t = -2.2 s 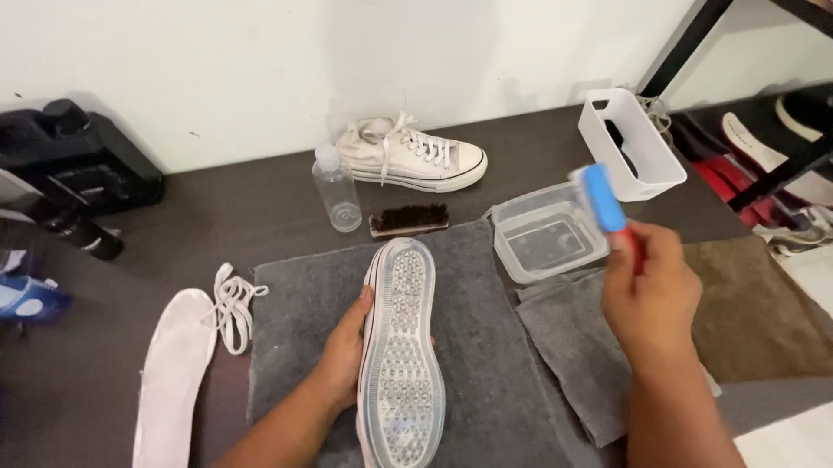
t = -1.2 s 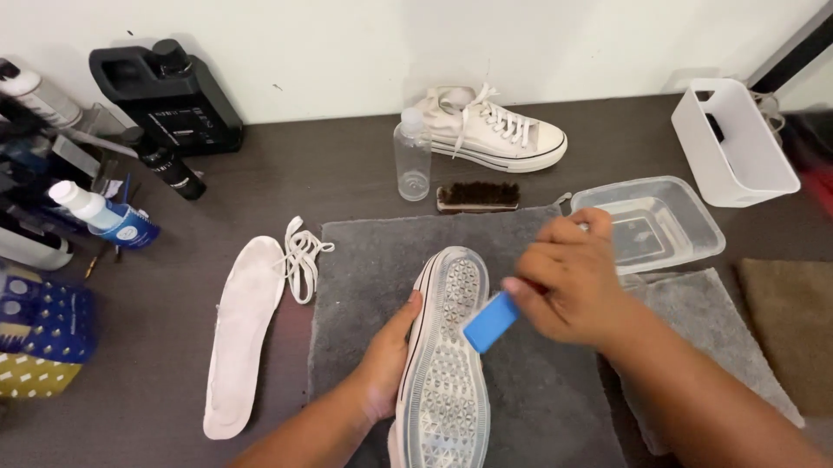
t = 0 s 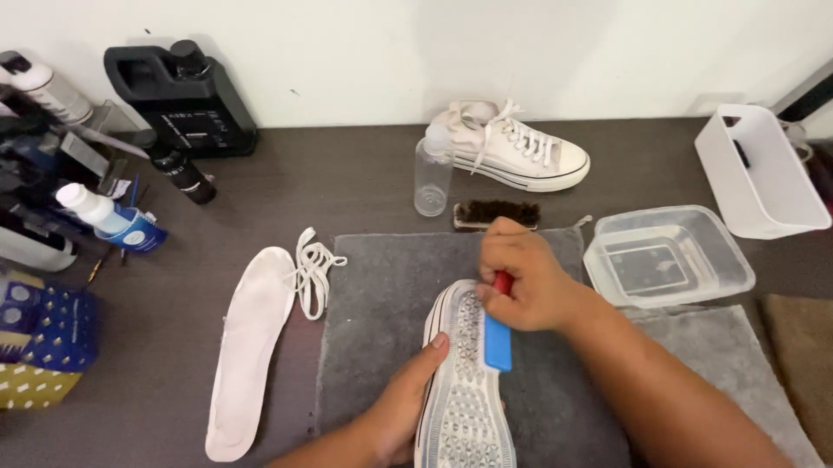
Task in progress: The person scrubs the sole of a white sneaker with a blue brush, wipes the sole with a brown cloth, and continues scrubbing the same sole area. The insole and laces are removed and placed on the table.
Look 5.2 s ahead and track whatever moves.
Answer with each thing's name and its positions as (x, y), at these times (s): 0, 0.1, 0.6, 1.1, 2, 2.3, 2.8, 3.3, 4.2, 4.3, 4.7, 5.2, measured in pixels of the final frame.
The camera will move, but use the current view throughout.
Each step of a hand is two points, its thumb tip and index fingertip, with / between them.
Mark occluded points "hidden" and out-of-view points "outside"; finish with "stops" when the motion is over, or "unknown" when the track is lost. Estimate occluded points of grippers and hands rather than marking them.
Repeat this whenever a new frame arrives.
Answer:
blue brush with red handle: (497, 335) (501, 328) (495, 340) (494, 295) (490, 332) (496, 298) (486, 343) (486, 345) (494, 291) (489, 317) (487, 312) (489, 338)
left hand: (445, 340)/(493, 371) (446, 334)/(490, 365) (445, 329)/(481, 351) (444, 331)/(479, 350) (438, 328)/(481, 351) (437, 327)/(475, 348) (433, 327)/(476, 354) (430, 329)/(478, 356) (433, 328)/(469, 345) (430, 328)/(472, 350) (433, 327)/(471, 348) (442, 334)/(476, 351)
right hand: (480, 287)/(498, 286) (485, 282)/(501, 281) (470, 295)/(489, 296) (488, 252)/(500, 255) (470, 286)/(488, 293) (492, 254)/(507, 257) (465, 291)/(480, 298) (459, 300)/(480, 302) (487, 247)/(506, 254) (471, 270)/(492, 278) (469, 267)/(487, 274) (470, 293)/(495, 296)

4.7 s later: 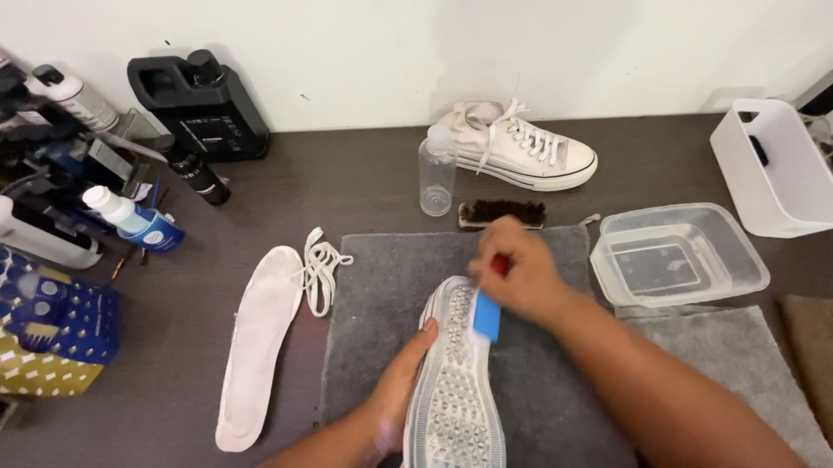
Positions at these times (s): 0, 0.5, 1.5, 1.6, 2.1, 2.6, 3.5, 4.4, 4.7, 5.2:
blue brush with red handle: (488, 309) (488, 335) (501, 281) (487, 312) (471, 351) (481, 328) (491, 294) (491, 272) (481, 308) (488, 289)
left hand: (436, 326)/(474, 346) (444, 332)/(478, 350) (443, 331)/(486, 350) (439, 330)/(480, 350) (441, 331)/(479, 347) (449, 334)/(489, 350) (453, 337)/(491, 361) (438, 329)/(481, 350) (441, 333)/(484, 357) (439, 327)/(479, 346)
right hand: (470, 266)/(488, 272) (468, 290)/(494, 293) (498, 241)/(512, 245) (472, 265)/(484, 272) (451, 300)/(473, 303) (459, 279)/(481, 287) (482, 247)/(497, 257) (495, 235)/(508, 240) (468, 260)/(483, 271) (486, 243)/(499, 253)

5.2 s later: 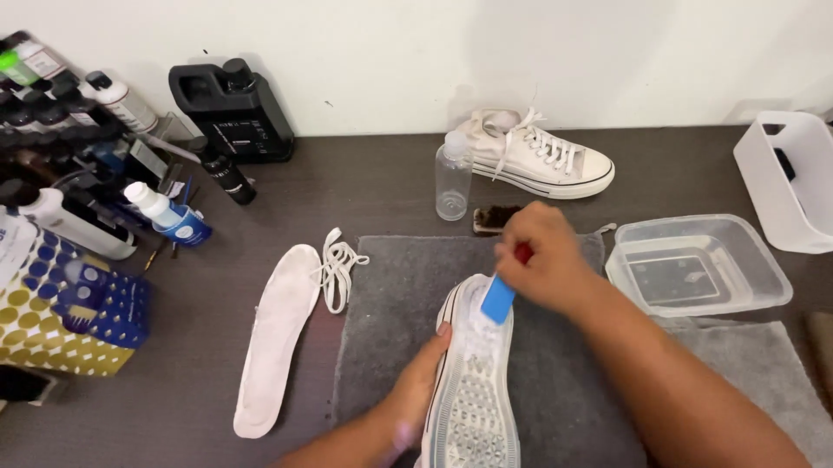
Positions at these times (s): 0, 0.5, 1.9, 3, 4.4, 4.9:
blue brush with red handle: (500, 294) (500, 305) (477, 352) (499, 311) (514, 297) (498, 332)
right hand: (499, 249)/(512, 259) (495, 258)/(510, 265) (463, 294)/(481, 313) (492, 262)/(512, 271) (507, 248)/(523, 255) (476, 282)/(501, 292)

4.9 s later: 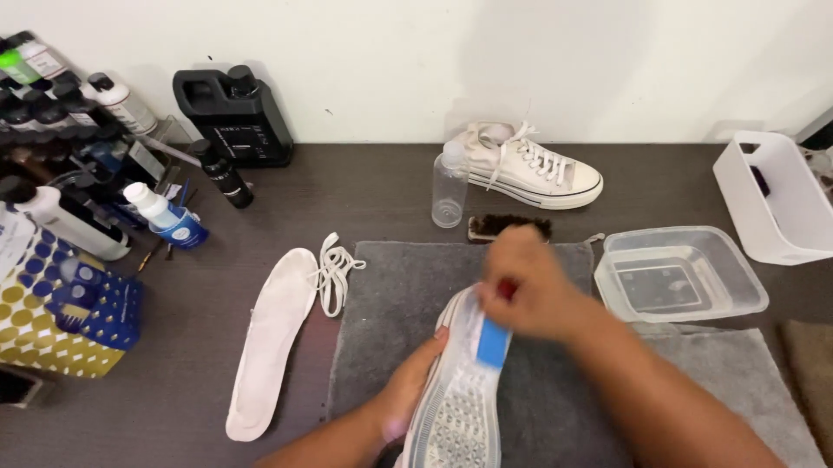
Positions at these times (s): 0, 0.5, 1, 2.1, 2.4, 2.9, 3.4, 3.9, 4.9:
white sneaker without laces: (457, 390) (458, 389) (459, 391) (474, 393) (476, 393) (469, 389) (467, 384) (462, 383) (448, 375)
blue brush with red handle: (495, 335) (488, 339) (487, 340) (501, 301) (492, 321) (499, 297) (504, 290) (497, 304) (481, 358)
left hand: (447, 333)/(487, 349) (446, 327)/(484, 342) (445, 332)/(482, 347) (459, 344)/(494, 366) (460, 344)/(498, 362) (450, 341)/(487, 359) (450, 333)/(489, 352) (443, 331)/(487, 356) (431, 323)/(477, 329)
right hand: (473, 287)/(498, 297) (468, 290)/(491, 298) (468, 290)/(492, 301) (499, 251)/(513, 260) (479, 267)/(509, 287) (495, 250)/(509, 260) (508, 247)/(528, 253) (497, 257)/(517, 270) (457, 310)/(481, 314)

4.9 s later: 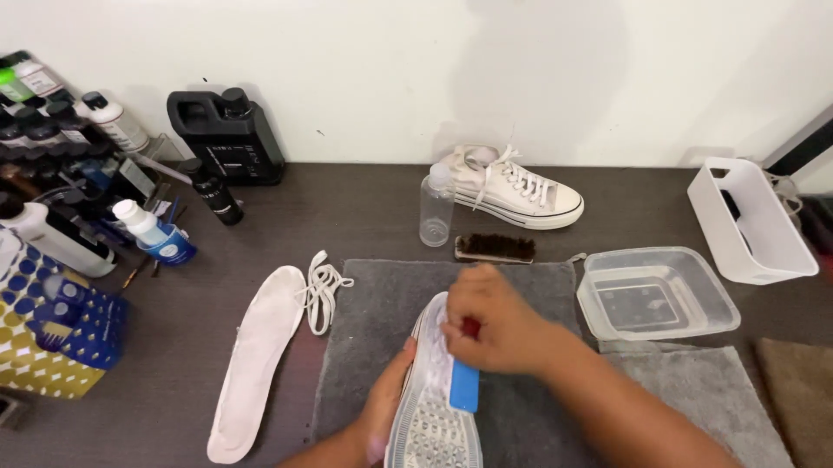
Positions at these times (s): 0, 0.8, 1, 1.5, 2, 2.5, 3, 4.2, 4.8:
white sneaker without laces: (433, 394) (435, 397) (439, 397) (447, 403) (448, 405) (456, 413) (456, 412) (440, 399) (438, 397)
blue brush with red handle: (465, 377) (472, 361) (479, 338) (480, 337) (482, 326) (486, 321) (489, 314) (472, 346) (487, 308)
left hand: (417, 341)/(462, 347) (421, 348)/(468, 366) (421, 350)/(466, 372) (431, 353)/(475, 375) (434, 356)/(475, 380) (443, 360)/(477, 381) (442, 363)/(475, 377) (425, 349)/(468, 368) (421, 342)/(468, 361)
right hand: (442, 329)/(465, 333) (454, 307)/(476, 316) (464, 290)/(484, 300) (469, 289)/(489, 299) (473, 278)/(493, 289) (484, 273)/(503, 284) (490, 269)/(507, 276) (462, 299)/(483, 303) (488, 268)/(506, 275)

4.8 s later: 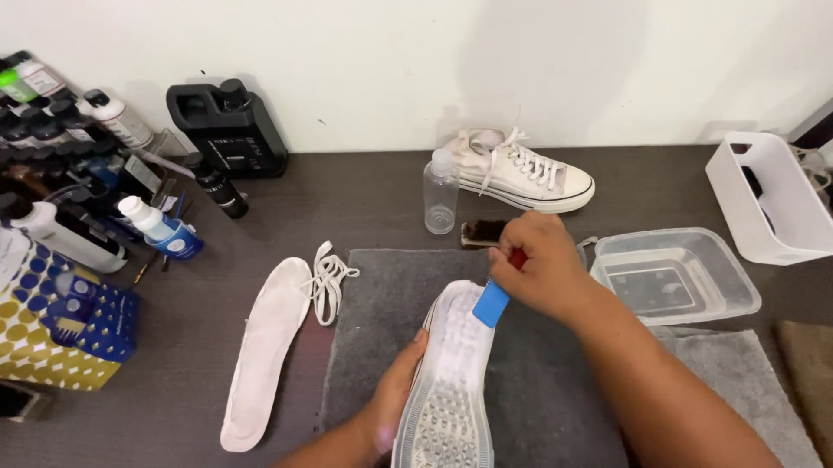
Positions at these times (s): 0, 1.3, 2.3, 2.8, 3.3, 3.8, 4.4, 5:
white sneaker without laces: (445, 387) (445, 389) (453, 390) (459, 392) (463, 396) (466, 397) (455, 412) (457, 397)
blue brush with red handle: (493, 298) (485, 329) (495, 305) (496, 306) (493, 308) (488, 313) (462, 370) (479, 334)
left hand: (427, 333)/(475, 351) (428, 336)/(473, 347) (436, 343)/(478, 357) (443, 346)/(477, 364) (448, 348)/(481, 360) (451, 352)/(486, 364) (445, 348)/(469, 375) (440, 348)/(476, 356)
right hand: (493, 256)/(512, 264) (469, 281)/(496, 291) (488, 261)/(506, 266) (491, 260)/(509, 266) (490, 261)/(507, 269) (484, 265)/(501, 274) (447, 314)/(473, 322) (472, 280)/(493, 293)

